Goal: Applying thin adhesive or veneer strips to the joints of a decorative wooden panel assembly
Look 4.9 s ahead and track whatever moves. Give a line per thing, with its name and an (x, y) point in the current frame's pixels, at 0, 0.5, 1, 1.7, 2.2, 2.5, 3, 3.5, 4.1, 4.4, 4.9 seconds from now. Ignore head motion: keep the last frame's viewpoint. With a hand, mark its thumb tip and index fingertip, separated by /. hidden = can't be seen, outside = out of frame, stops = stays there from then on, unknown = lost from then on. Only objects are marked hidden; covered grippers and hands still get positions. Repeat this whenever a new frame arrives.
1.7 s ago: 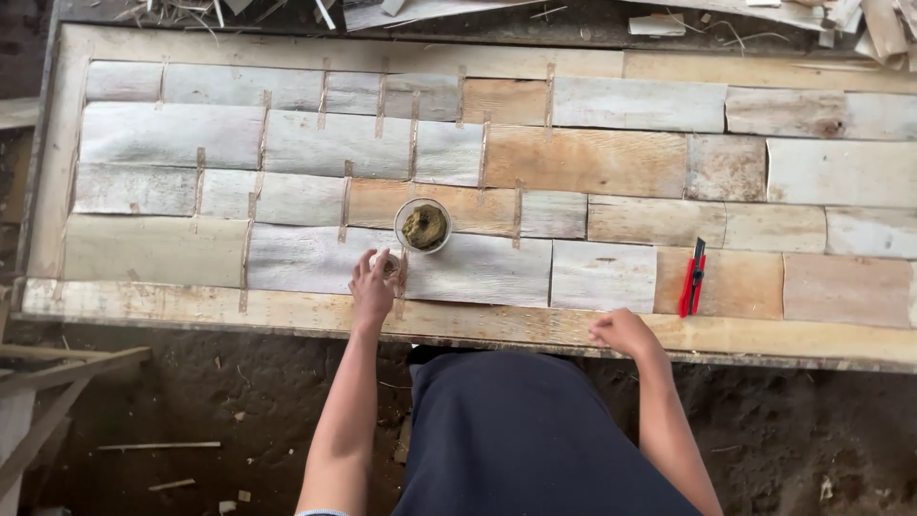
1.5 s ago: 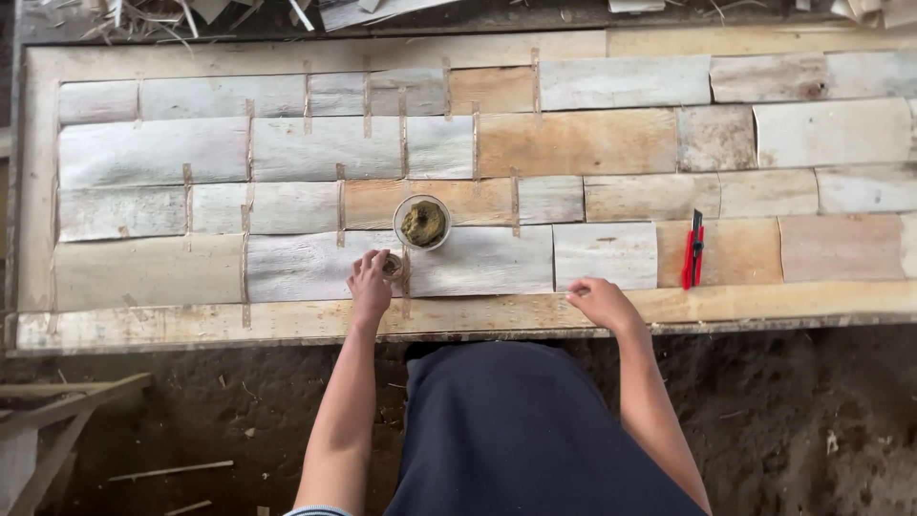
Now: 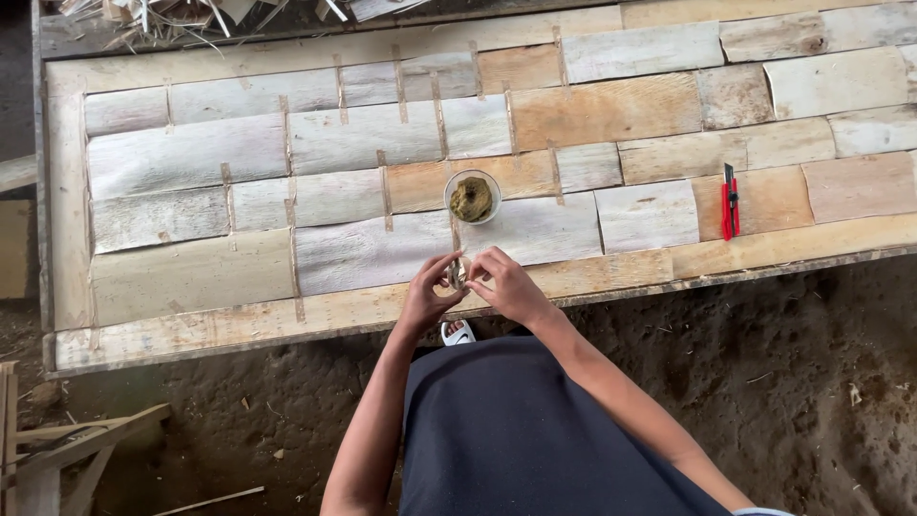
small roll of brown paper tape: (456, 272) (439, 288) (447, 292) (426, 274) (404, 255) stops
clear plastic cup with brown sponge: (471, 198) (471, 198) (471, 198) (471, 198) (471, 198) (471, 198) (485, 206) (497, 220) stops
short strip of brown paper tape: hidden hidden hidden (480, 272) (563, 238) (570, 234) (572, 223) (501, 223) hidden hidden hidden
left hand: (469, 290)/(461, 251) (459, 297)/(453, 265) (462, 296)/(466, 279) (444, 272)/(439, 256) (421, 257)/(395, 231) (445, 209)/(433, 210) (464, 219)/(467, 220) (471, 234)/(473, 220) (515, 266)/(506, 220) (510, 262)/(502, 219) (506, 261)/(504, 225)
right hand: (468, 285)/(470, 277) (464, 287)/(466, 281) (463, 300)/(463, 284) (472, 282)/(484, 266) (566, 240)/(571, 238) (578, 241)/(580, 235) (583, 227)/(585, 223) (504, 225)/(510, 220) (517, 223)/(518, 222) (517, 225)/(520, 221) (517, 230)/(527, 223)

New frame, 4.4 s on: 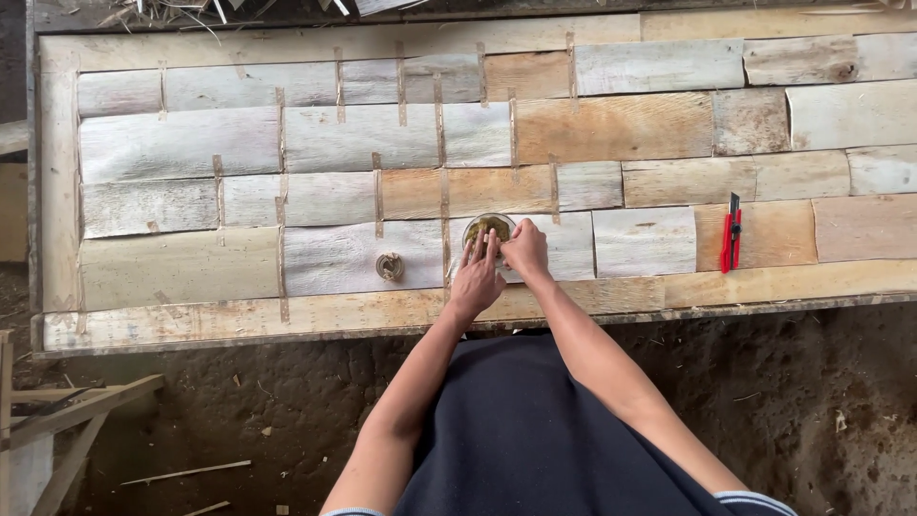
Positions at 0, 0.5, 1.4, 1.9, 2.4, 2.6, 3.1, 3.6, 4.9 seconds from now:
clear plastic cup with brown sponge: (489, 236) (489, 236) (445, 219) stops
short strip of brown paper tape: hidden hidden (536, 252) (527, 267) (513, 280) (513, 281) (514, 283) (515, 286) hidden
left hand: (500, 280)/(495, 235) (496, 277)/(497, 240) (472, 247)/(469, 229) (487, 298)/(505, 280) (486, 295)/(505, 279) (486, 295)/(505, 279) (488, 287)/(513, 271) (493, 287)/(512, 272) (496, 293)/(509, 274)
right hand: (509, 244)/(513, 240) (509, 249)/(520, 243) (545, 259)/(555, 255) (541, 273)/(545, 270) (525, 288)/(528, 286) (526, 290)/(530, 287) (527, 288)/(532, 286) (529, 291)/(534, 289) (523, 309)/(509, 282)

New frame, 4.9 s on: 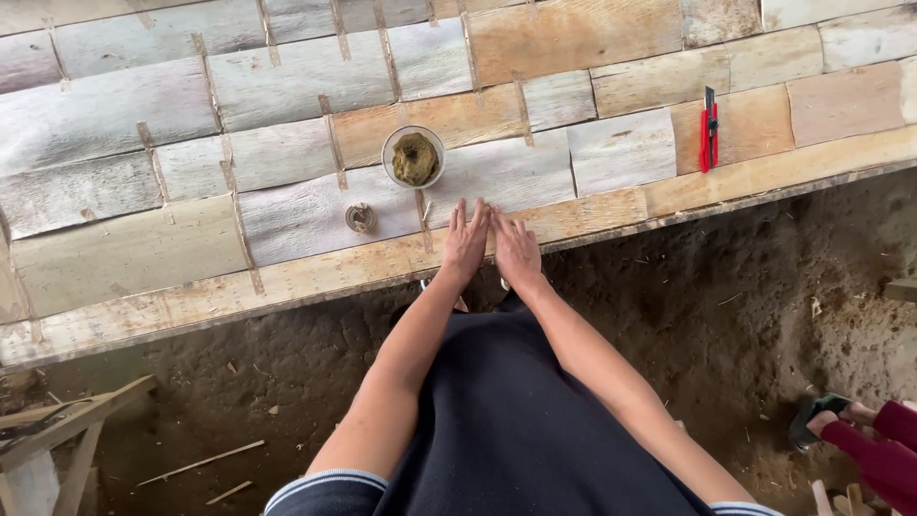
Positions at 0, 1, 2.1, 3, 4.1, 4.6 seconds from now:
left hand: (478, 233)/(488, 211) (475, 236)/(492, 209) (475, 238)/(490, 213) (475, 239)/(491, 214) (468, 264)/(480, 243) (434, 229)/(431, 227)

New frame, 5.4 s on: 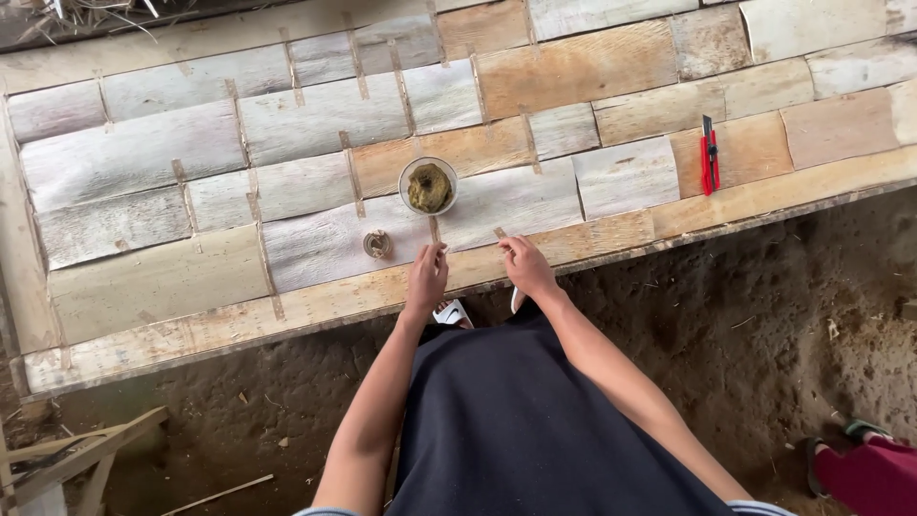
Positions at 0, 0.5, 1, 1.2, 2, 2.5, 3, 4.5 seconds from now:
small roll of brown paper tape: (378, 245) (378, 245) (378, 245) (381, 239) (394, 212) (459, 198) (494, 207) (582, 213)
clear plastic cup with brown sponge: (428, 186) (428, 186) (428, 186) (428, 186) (429, 187) (502, 171) (537, 183) (545, 181)
left hand: (443, 260)/(446, 249) (410, 336)/(417, 331) (383, 262)/(362, 233) (392, 256)/(373, 226) (413, 212)/(396, 205) (476, 195)/(462, 188) (512, 207)/(499, 200) (588, 217)/(592, 204)
right hand: (508, 256)/(498, 247) (468, 264)/(463, 262) (484, 266)/(479, 265) (499, 265)/(495, 264) (595, 217)/(591, 213) (642, 213)/(640, 209) (641, 216)/(640, 211) (672, 193)/(677, 178)

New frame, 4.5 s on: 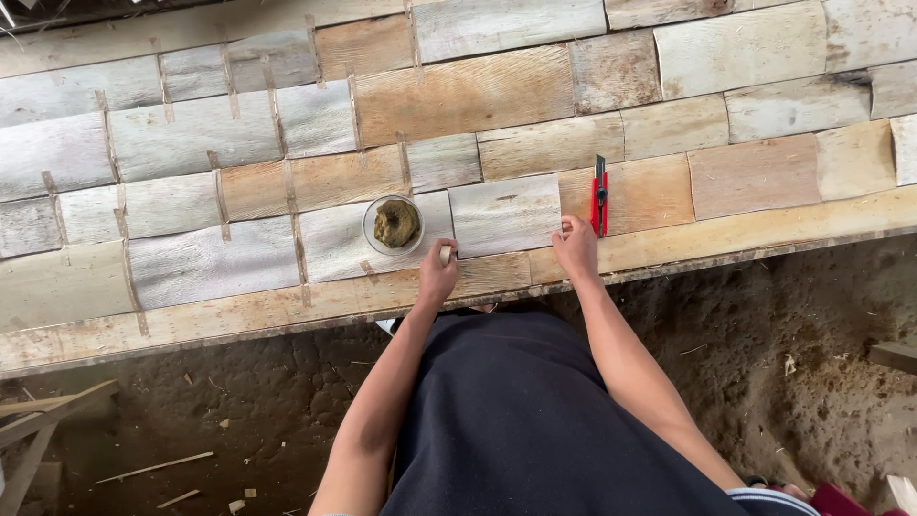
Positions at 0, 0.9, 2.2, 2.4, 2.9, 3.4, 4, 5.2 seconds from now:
small roll of brown paper tape: (447, 254) (447, 256) (458, 278) (460, 281) (458, 265) (436, 257) (383, 255) (329, 282)
red utility knife: (599, 198) (599, 198) (599, 194) (602, 193) (637, 197) stops
left hand: (454, 258)/(458, 245) (454, 260)/(458, 247) (463, 296)/(476, 283) (469, 288)/(469, 264) (463, 287)/(464, 250) (448, 270)/(439, 251) (396, 273)/(384, 262) (335, 283)/(341, 272)
right hand: (552, 238)/(560, 221) (552, 237)/(561, 222) (586, 226)/(603, 211) (595, 231)/(611, 216) (578, 212)/(587, 200) (437, 278)/(438, 246) (396, 269)/(405, 257) (335, 268)/(353, 245)

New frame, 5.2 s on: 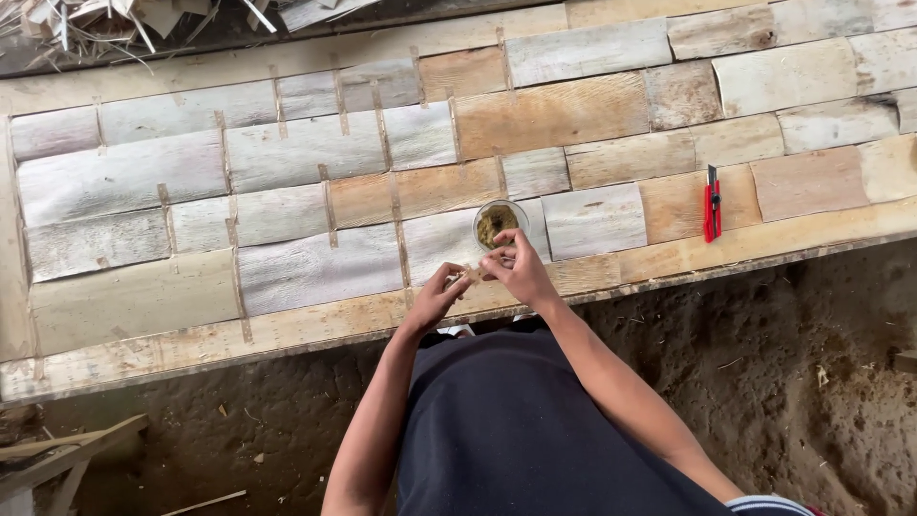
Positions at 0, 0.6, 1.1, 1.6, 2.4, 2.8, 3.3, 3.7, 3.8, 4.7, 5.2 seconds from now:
small roll of brown paper tape: (458, 281) (444, 294) stops
left hand: (469, 280)/(466, 272) (451, 290)/(454, 276) (459, 300)/(463, 275) (457, 291)/(461, 275) stops
right hand: (484, 262)/(496, 241) (459, 270)/(481, 237) (465, 272)/(484, 248) (453, 284)/(470, 250) (473, 249)/(475, 242) (456, 285)/(457, 276) (458, 279)/(460, 273) (451, 280)/(458, 277) (452, 278)/(459, 275) (456, 286)/(456, 274) (453, 287)/(453, 274)

